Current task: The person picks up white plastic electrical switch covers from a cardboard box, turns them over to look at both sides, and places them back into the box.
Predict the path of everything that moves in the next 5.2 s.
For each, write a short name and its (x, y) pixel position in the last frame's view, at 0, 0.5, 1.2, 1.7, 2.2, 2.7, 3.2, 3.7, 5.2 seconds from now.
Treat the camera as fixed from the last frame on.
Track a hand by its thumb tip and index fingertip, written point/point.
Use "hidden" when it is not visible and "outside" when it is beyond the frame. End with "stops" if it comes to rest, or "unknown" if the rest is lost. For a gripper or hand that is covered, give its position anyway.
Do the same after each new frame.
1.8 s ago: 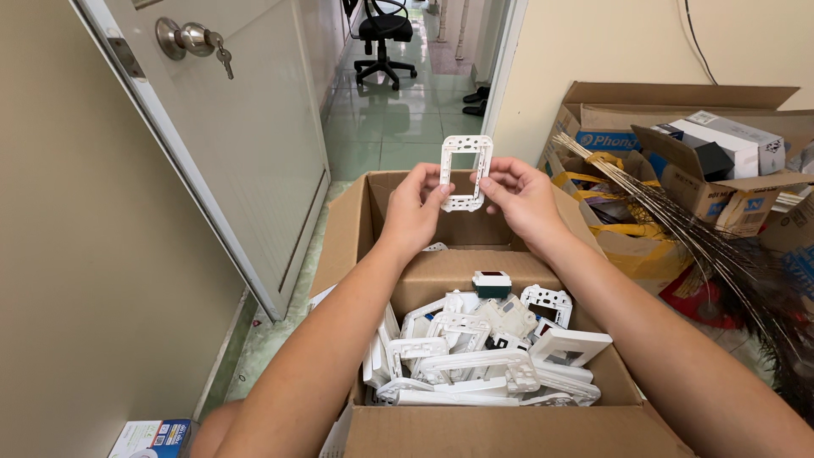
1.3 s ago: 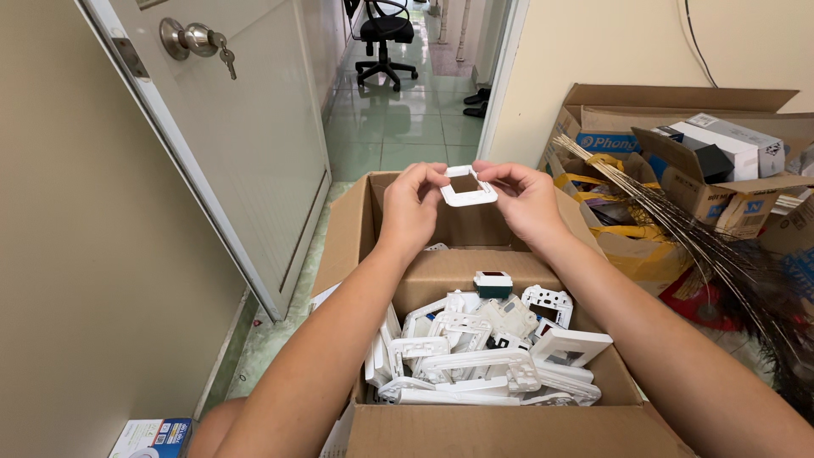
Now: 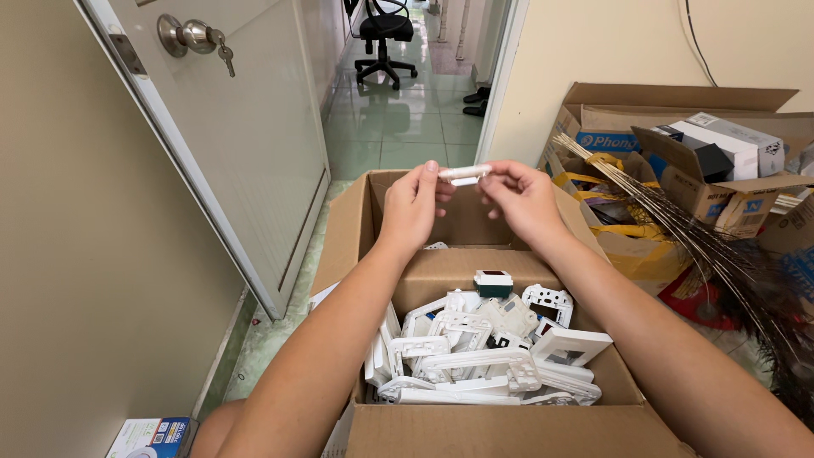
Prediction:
left hand: (432, 165)/(452, 180) (465, 194)/(453, 171) (457, 189)/(452, 168) (448, 197)/(444, 170) (445, 182)/(447, 170) (453, 185)/(458, 179) (449, 190)/(443, 173) (444, 189)/(452, 176) (437, 174)/(447, 173)
right hand: (479, 181)/(475, 171) (471, 189)/(472, 167) (473, 184)/(484, 160) (460, 190)/(464, 164) (461, 185)/(466, 164) (487, 177)/(481, 170) (475, 188)/(480, 167) (474, 185)/(479, 172) (488, 173)/(476, 171)

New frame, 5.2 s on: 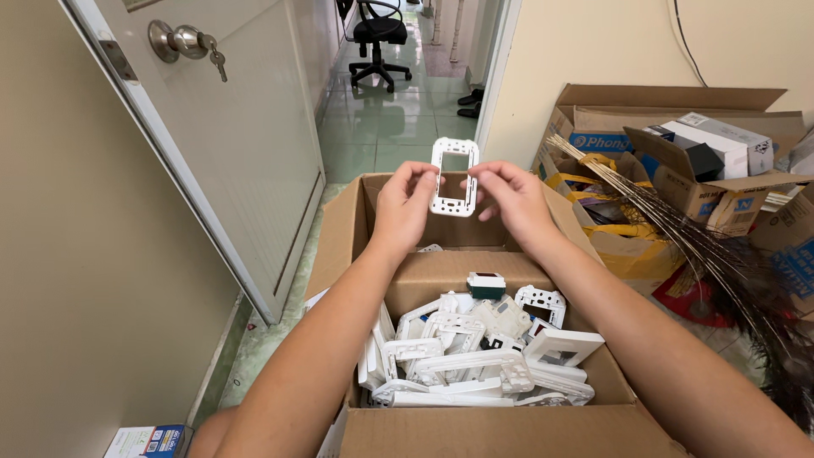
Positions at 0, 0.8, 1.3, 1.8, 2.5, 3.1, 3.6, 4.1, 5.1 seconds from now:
white perforated switch mounting frame: (454, 177) (465, 190) (449, 184) (462, 207) hidden hidden hidden hidden hidden
white rectangular switch cover plate: (561, 350) (561, 350) (561, 350) (561, 350) (561, 352) (552, 228) (443, 198) (450, 172) (454, 164)
left hand: (429, 177)/(439, 176) (473, 207)/(463, 178) (435, 194)/(435, 176) (429, 185)/(423, 182) (431, 195)/(429, 192) (447, 189)/(451, 204) (445, 187)/(443, 186) (419, 172)/(429, 150) (440, 180)/(442, 184)
right hand: (479, 175)/(468, 173) (458, 202)/(465, 176) (453, 197)/(456, 174) (467, 194)/(467, 192) (581, 364)/(549, 347) (571, 185)/(541, 180) (450, 190)/(454, 178) (459, 194)/(462, 184) (461, 189)/(463, 178)

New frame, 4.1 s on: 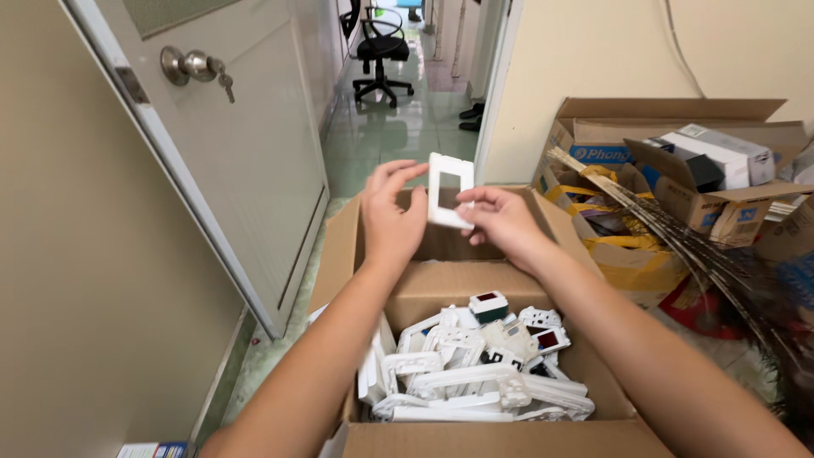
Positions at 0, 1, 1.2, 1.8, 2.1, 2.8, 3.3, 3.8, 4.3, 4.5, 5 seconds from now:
left hand: (418, 192)/(428, 172) (438, 201)/(441, 204) (429, 210)/(431, 213) (494, 158)/(499, 160) (444, 165)/(414, 146) (446, 193)/(447, 187) (440, 199)/(443, 192) (443, 202)/(442, 197) (450, 207)/(448, 198) (445, 209)/(446, 194) (439, 205)/(442, 191)
right hand: (459, 213)/(461, 203) (460, 208)/(463, 197) (462, 208)/(464, 198) (460, 211)/(461, 198) (462, 207)/(465, 193) (462, 208)/(477, 203) (467, 206)/(474, 191) (469, 205)/(471, 191) (469, 202)/(472, 194) (466, 201)/(470, 194) (467, 196)/(469, 187)

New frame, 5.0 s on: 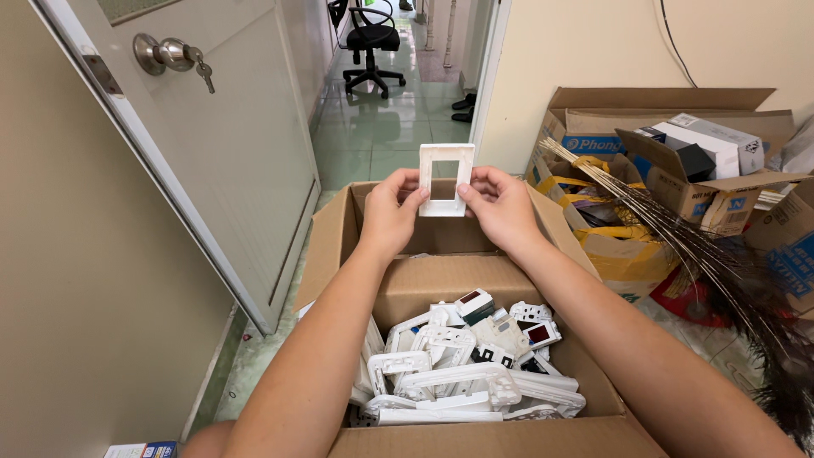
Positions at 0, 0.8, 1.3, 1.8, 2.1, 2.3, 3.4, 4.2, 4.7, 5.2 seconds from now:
white rectangular switch cover plate: (445, 179) (455, 178) (442, 182) (442, 181) (442, 185) (445, 184) (445, 185) (442, 196) (451, 175) (447, 176)
left hand: (426, 194)/(429, 179) (427, 193)/(431, 182) (422, 188)/(427, 186) (411, 170)/(428, 195) (418, 176)/(428, 182) (428, 197)/(418, 183) (430, 192)/(427, 177) (439, 203)/(442, 186) (432, 192)/(431, 184) (429, 189)/(431, 173)
right hand: (454, 183)/(456, 174) (456, 186)/(461, 171) (468, 183)/(455, 171) (457, 182)/(453, 178) (467, 185)/(451, 182) (452, 191)/(453, 178) (456, 187)/(467, 165) (426, 207)/(446, 169) (466, 182)/(461, 173) (461, 176)/(459, 163)

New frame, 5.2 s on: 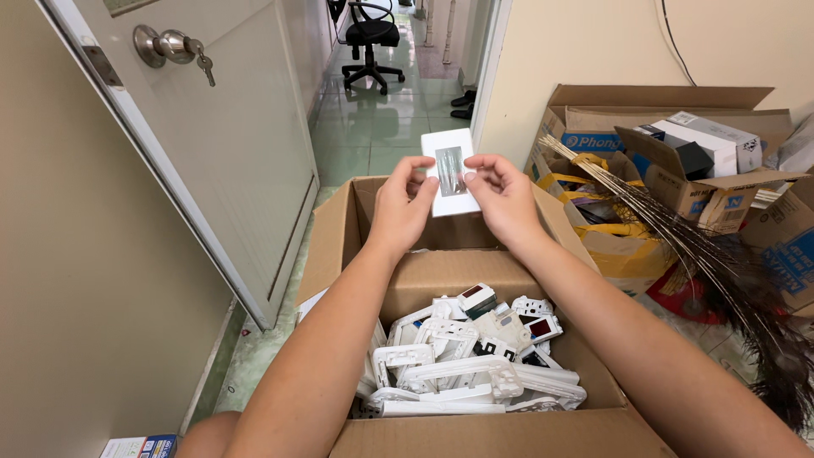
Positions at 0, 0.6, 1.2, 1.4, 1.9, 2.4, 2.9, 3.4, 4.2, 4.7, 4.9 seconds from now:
white rectangular switch cover plate: (450, 172) (449, 173) (448, 172) (446, 175) (452, 171) (449, 181) (454, 186) (453, 183) (445, 189) (447, 176) (458, 181)
left hand: (433, 184)/(434, 168) (439, 190)/(433, 172) (437, 188)/(424, 161) (436, 188)/(429, 175) (415, 167)/(431, 185) (429, 183)/(425, 178) (461, 194)/(454, 178) (452, 184)/(448, 173) (434, 190)/(440, 175) (431, 184)/(426, 183) (428, 189)/(432, 183)
right hand: (465, 172)/(462, 158) (458, 181)/(462, 161) (460, 181)/(469, 156) (465, 178)/(460, 161) (465, 176)/(459, 167) (466, 175)/(462, 166) (460, 190)/(459, 182) (463, 188)/(463, 171) (432, 203)/(441, 178) (465, 177)/(462, 175) (484, 178)/(466, 176)

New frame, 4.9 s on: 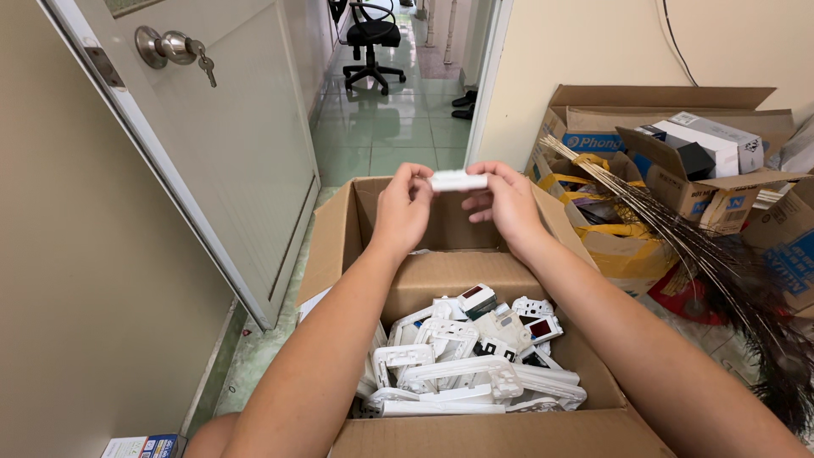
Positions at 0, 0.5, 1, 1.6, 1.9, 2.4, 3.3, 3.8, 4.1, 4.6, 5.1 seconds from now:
left hand: (428, 189)/(433, 183) (432, 192)/(422, 177) (430, 194)/(439, 186) (433, 188)/(428, 177) (419, 170)/(430, 173) (419, 167)/(431, 179) (468, 204)/(468, 179) (440, 191)/(443, 184) (433, 187)/(424, 173) (443, 198)/(440, 190) (417, 178)/(403, 179)
right hand: (484, 178)/(467, 177) (459, 190)/(469, 176) (457, 192)/(462, 177) (467, 177)/(471, 170) (472, 182)/(461, 169) (478, 180)/(460, 176) (459, 196)/(458, 177) (461, 186)/(468, 168) (453, 186)/(461, 163) (443, 198)/(461, 174) (435, 222)/(431, 222)

